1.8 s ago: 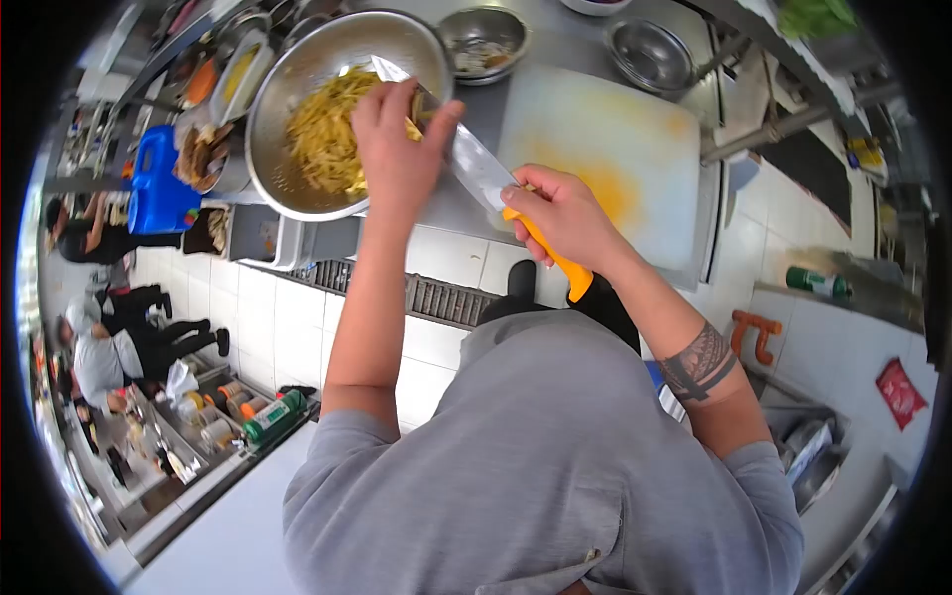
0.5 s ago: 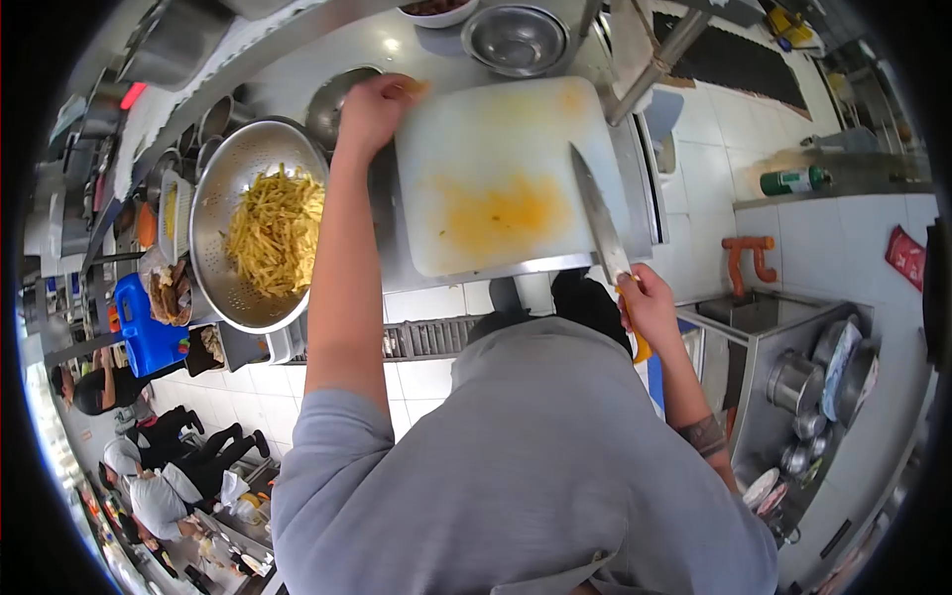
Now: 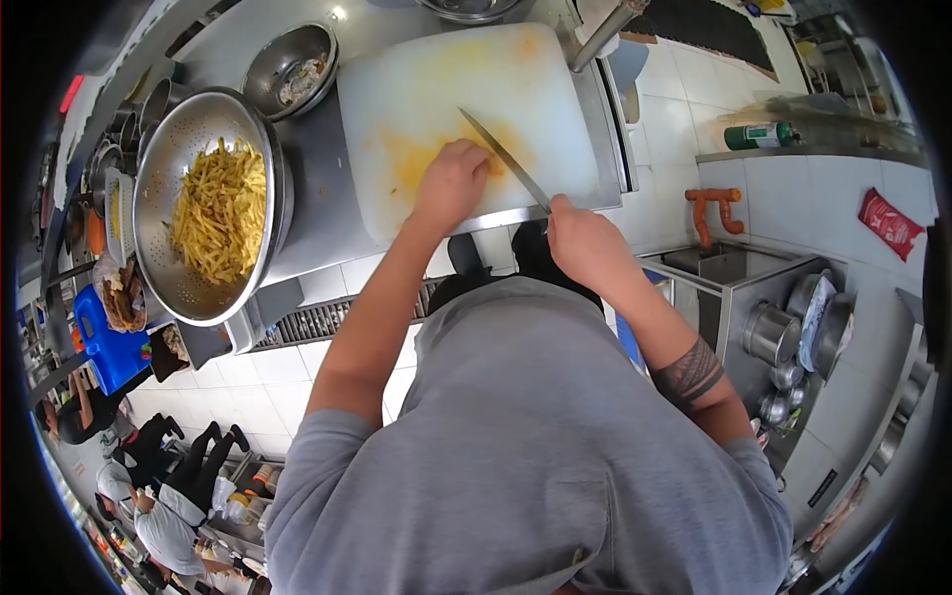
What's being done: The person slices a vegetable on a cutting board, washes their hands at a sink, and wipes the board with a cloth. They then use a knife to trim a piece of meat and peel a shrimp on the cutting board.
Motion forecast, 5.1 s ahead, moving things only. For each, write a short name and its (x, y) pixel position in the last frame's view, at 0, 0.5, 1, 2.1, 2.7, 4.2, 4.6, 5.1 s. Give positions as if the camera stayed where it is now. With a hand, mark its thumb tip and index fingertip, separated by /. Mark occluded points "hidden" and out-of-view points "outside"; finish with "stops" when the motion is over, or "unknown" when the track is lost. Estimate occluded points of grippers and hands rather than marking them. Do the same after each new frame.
yellow-handled knife: (524, 178) (512, 181) (506, 177) (513, 178) (545, 181) (444, 177) (532, 165) (515, 116)
left hand: (482, 164)/(485, 154) (483, 159)/(485, 155) (481, 160)/(480, 159) (459, 160)/(464, 154) (472, 135)/(475, 131) (196, 252)/(184, 224) (184, 232)/(170, 218) (178, 294)/(171, 288)
right hand: (559, 222)/(565, 216) (545, 231)/(551, 225) (541, 234)/(545, 224) (545, 210)/(554, 208) (554, 193)/(553, 206) (461, 208)/(478, 210) (552, 202)/(569, 195) (549, 161)/(540, 136)

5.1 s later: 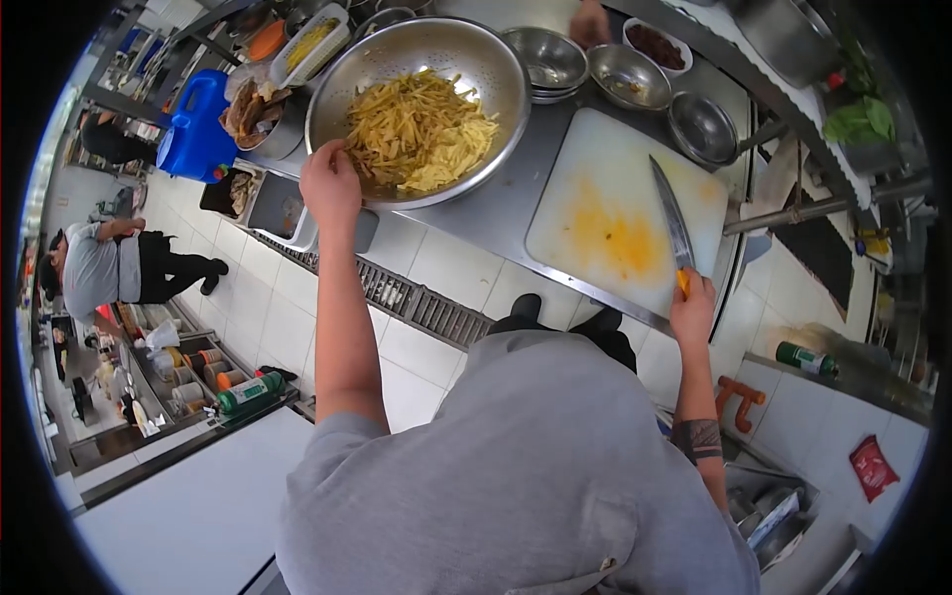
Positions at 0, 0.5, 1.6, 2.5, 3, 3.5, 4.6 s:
large steel colander of yellow strips: (418, 113) (418, 114) (422, 111) (510, 19) outside stops
small empty steel bowl: (544, 62) (544, 62) (552, 57) (581, 157) (513, 95) stops
left hand: (345, 150)/(341, 141) (356, 178)/(363, 183) (376, 189)/(386, 196) (508, 11)/(507, 17) (406, 139)/(410, 143) (523, 171)/(533, 159) (451, 315)/(461, 296)
right hand: (681, 287)/(687, 266) (683, 283)/(688, 266) (567, 66)/(565, 71) (618, 186)/(617, 183) (548, 142)/(552, 149) (634, 261)/(630, 263) (578, 461)/(576, 462)

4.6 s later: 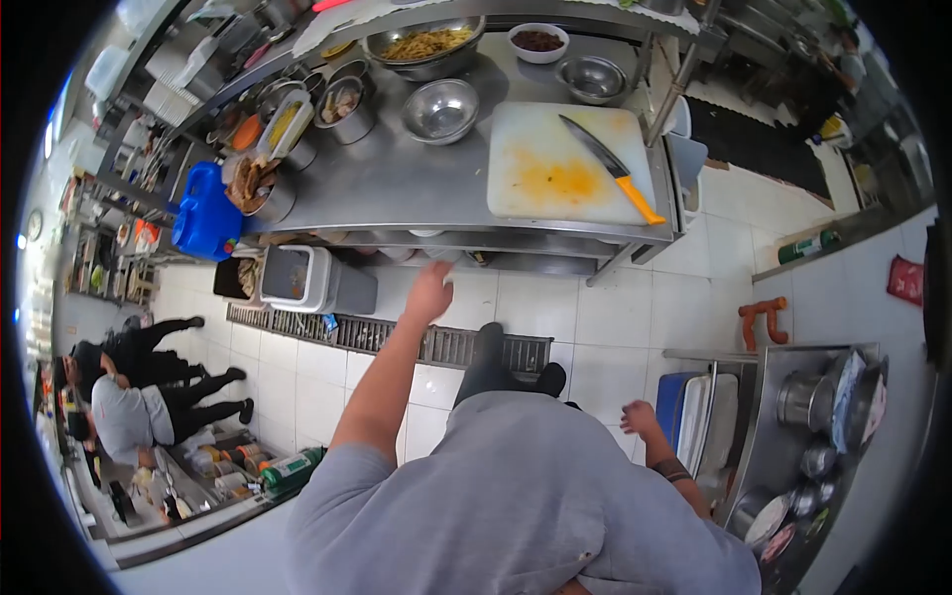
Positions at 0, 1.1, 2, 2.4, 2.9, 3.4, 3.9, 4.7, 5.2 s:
left hand: (447, 280)/(450, 263) (521, 395)/(520, 383) (727, 591)/(726, 587) outside (747, 594)/(753, 589) (787, 585)/(787, 583) (775, 591)/(781, 579) (781, 588)/(780, 581) (778, 591)/(778, 587)
right hand: (621, 405)/(621, 407) (588, 530)/(583, 530) outside (757, 591)/outside (792, 577)/(791, 566) (783, 583)/(787, 577) (777, 573)/(780, 566) (784, 584)/(780, 576) (779, 578)/(777, 575)

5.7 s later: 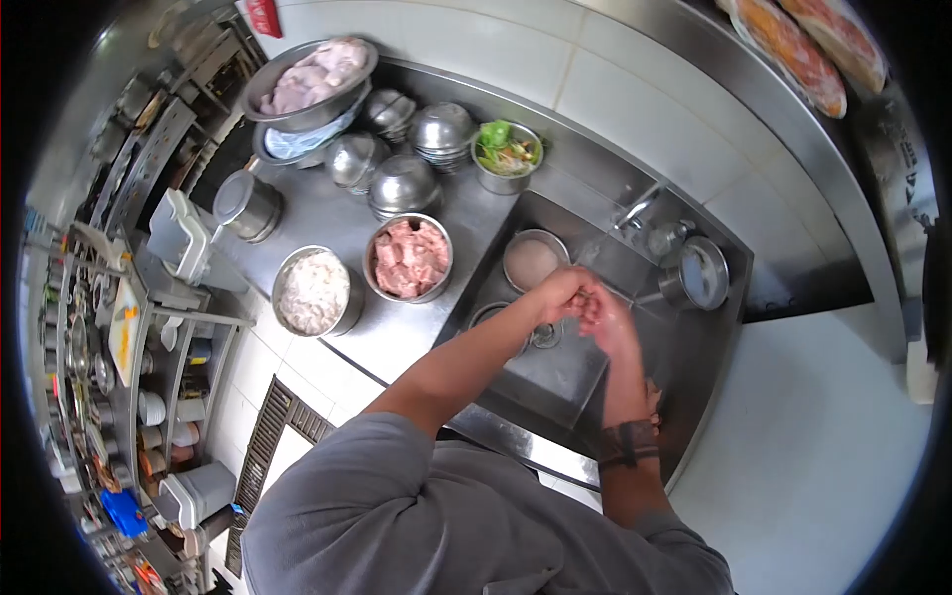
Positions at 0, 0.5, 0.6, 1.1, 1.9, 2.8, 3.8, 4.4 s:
white towel: hidden hidden hidden hidden hidden (104, 261) (85, 225) (84, 227)
left hand: (592, 272)/(600, 278) (497, 347)/(504, 340) (446, 375)/(453, 365) (259, 421)/(262, 414) (245, 501)/(251, 501) (175, 423)/(178, 421) (91, 232)/(91, 234) (75, 226)/(77, 221)
right hand: (602, 276)/(590, 294) (561, 366)/(557, 364) (565, 407)/(567, 407) (417, 392)/(421, 388) (278, 354)/(285, 350) (108, 259)/(111, 259) (101, 219)/(101, 217) (82, 226)/(85, 224)

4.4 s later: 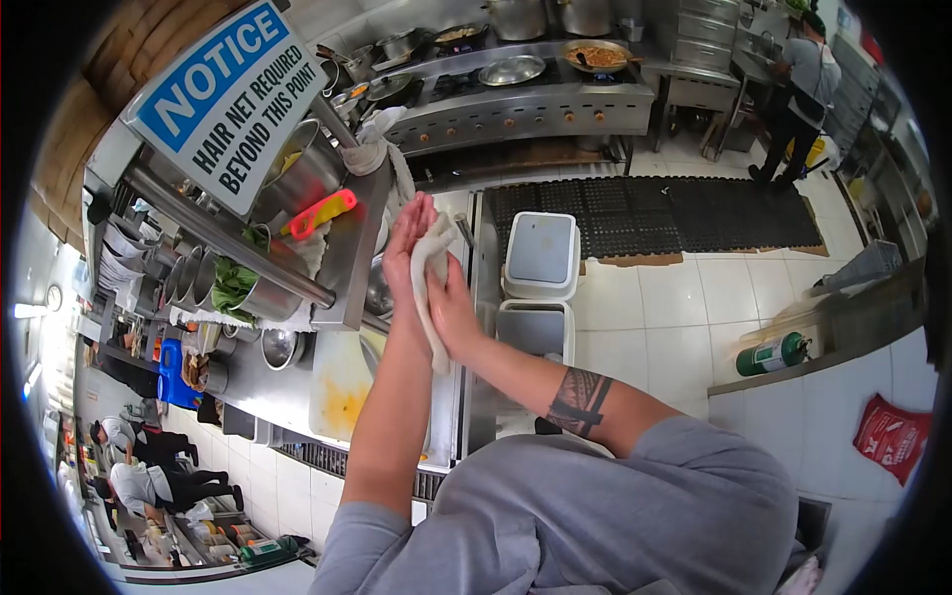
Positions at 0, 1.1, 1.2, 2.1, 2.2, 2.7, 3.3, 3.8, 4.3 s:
yellow-handled knife: (370, 354) (370, 354) (370, 354) (370, 354) (370, 354) (370, 354) (392, 388) (399, 386) (373, 388)
white towel: (427, 253) (421, 271) (420, 269) (456, 219) (465, 215) (396, 366) hidden hidden hidden
left hand: (400, 212)/(414, 195) (429, 270)/(438, 273) (439, 275)/(418, 272) (496, 394)/(481, 364) (447, 421)/(447, 399) (323, 511)/(329, 526) (317, 530)/(318, 529) (316, 513)/(318, 509) (306, 474)/(309, 470)
right hand: (426, 263)/(434, 241) (439, 298)/(437, 269) (467, 293)/(440, 303) (482, 256)/(491, 247) (497, 259)/(505, 250) (398, 402)/(412, 397) (388, 429)/(387, 404) (392, 411)/(389, 390) (376, 431)/(373, 411)

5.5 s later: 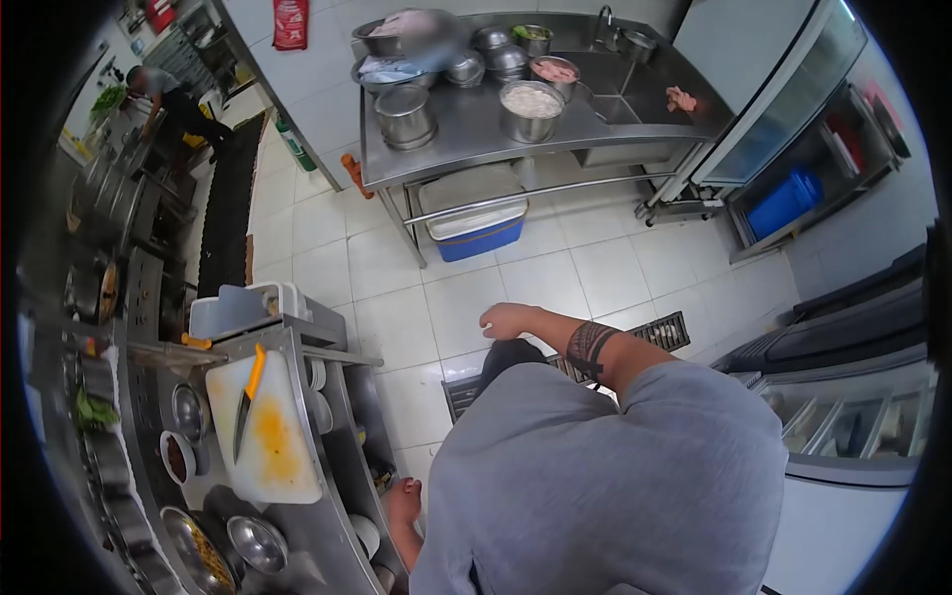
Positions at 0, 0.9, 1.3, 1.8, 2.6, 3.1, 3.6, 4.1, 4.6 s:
pink cloth: (681, 100) (681, 100) (681, 100) (676, 94) (647, 159) (627, 140) (626, 63) (604, 45) (598, 41)
left hand: (418, 478)/(412, 476) (511, 336)/(497, 337) (642, 377)/(638, 382) (660, 293)/(656, 302) (651, 191)/(634, 188) (631, 176)/(615, 167) (644, 84)/(638, 77) (614, 50)/(598, 39) (609, 48)/(606, 45)
right hand: (485, 331)/(485, 325) (670, 215)/(675, 224) (688, 134)/(689, 132) (680, 99)/(677, 90) (650, 150)/(633, 157) (634, 110)/(629, 108) (619, 31)/(615, 32) (598, 35)/(596, 39) (605, 36)/(598, 40)

